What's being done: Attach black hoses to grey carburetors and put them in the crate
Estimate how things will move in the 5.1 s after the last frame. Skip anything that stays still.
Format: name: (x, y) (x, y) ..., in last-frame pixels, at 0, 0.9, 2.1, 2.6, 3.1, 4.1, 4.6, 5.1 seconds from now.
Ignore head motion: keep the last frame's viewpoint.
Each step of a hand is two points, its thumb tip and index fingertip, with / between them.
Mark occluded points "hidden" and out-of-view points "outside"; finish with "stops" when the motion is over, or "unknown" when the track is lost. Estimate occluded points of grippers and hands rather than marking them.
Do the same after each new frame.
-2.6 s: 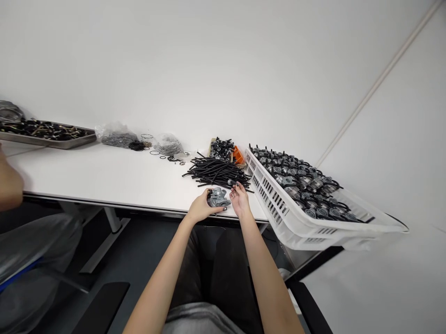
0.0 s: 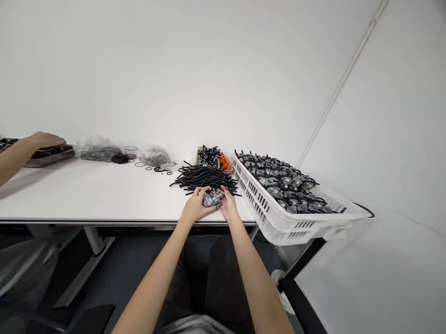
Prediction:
left hand: (215, 205)/(210, 187) (211, 204)/(206, 190) (210, 201)/(205, 193) stops

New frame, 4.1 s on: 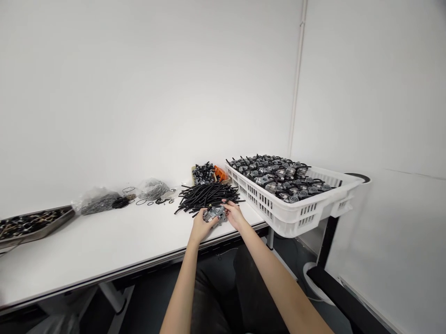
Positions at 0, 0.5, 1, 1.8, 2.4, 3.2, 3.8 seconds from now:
right hand: (223, 205)/(223, 200) (223, 205)/(225, 202) (222, 204)/(224, 203) (226, 215)/(226, 208) (226, 215)/(224, 210) (225, 213)/(224, 207) (226, 215)/(224, 204)

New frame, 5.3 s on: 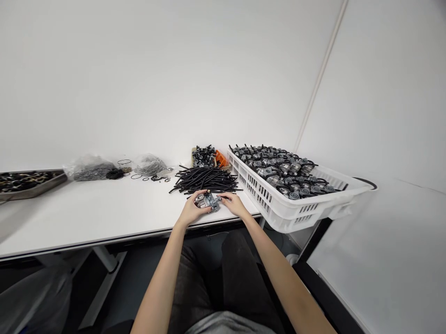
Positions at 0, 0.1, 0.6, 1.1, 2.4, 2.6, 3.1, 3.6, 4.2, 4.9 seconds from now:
right hand: (220, 198)/(216, 196) (220, 198)/(217, 194) (221, 200)/(219, 197) (220, 199)/(219, 197) (219, 202)/(218, 195) (220, 203)/(219, 193) (221, 199)/(223, 184) (227, 197)/(223, 188) (228, 196)/(222, 193) (229, 197)/(223, 194)

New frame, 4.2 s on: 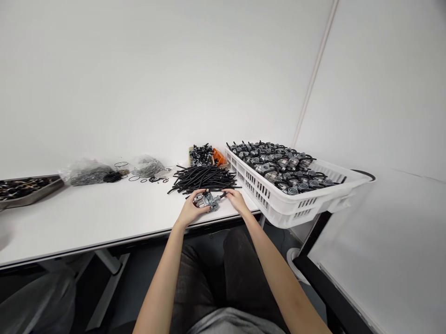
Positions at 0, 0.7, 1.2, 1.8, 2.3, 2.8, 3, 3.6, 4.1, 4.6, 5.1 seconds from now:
right hand: (227, 194)/(221, 191) (228, 195)/(222, 193) (227, 195)/(223, 194) (226, 195)/(226, 197) (225, 194)/(224, 193) (227, 192)/(223, 191) (226, 190)/(223, 190) (224, 189)/(226, 190) (224, 189)/(224, 189) (219, 202)/(221, 183) (217, 198)/(216, 190)

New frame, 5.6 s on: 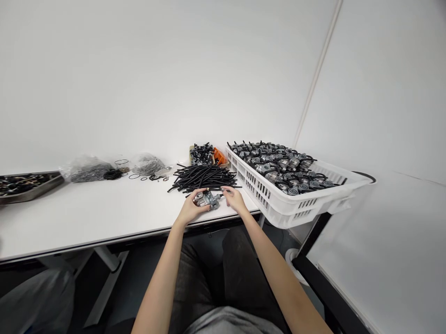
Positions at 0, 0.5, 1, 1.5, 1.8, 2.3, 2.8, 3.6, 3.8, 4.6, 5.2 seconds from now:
right hand: (224, 190)/(221, 188) (221, 200)/(218, 194) (220, 197)/(217, 195) (221, 200)/(218, 194) (221, 199)/(218, 194) (221, 199)/(217, 194) (218, 196)/(219, 198) (219, 201)/(217, 196) (221, 200)/(218, 195) (222, 198)/(217, 195) (217, 192)/(211, 189)

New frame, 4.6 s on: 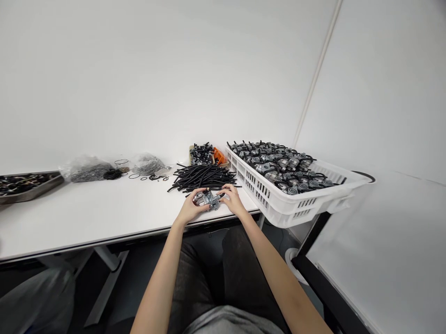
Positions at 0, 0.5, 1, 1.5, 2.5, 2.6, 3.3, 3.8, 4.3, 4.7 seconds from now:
grey metal carburetor: (208, 199) (205, 199) (191, 196) (176, 197) (186, 196) (188, 194) (191, 196) (193, 197) stops
long black rubber hose: hidden hidden hidden hidden (230, 198) (231, 197) (232, 203) (234, 201) (235, 206) (234, 206)
left hand: (211, 205)/(207, 190) (209, 204)/(203, 186) (192, 189)/(193, 188) (164, 191)/(176, 190) (178, 187)/(186, 188) (177, 187)/(188, 188) unknown
right hand: (221, 198)/(217, 194) (216, 191)/(211, 189) (189, 175)/(180, 170) (207, 168)/(203, 167) (226, 186)/(213, 191) (224, 186)/(212, 192) (210, 198)/(210, 199) (213, 198)/(214, 200) (211, 198)/(213, 206) (210, 200)/(205, 204)

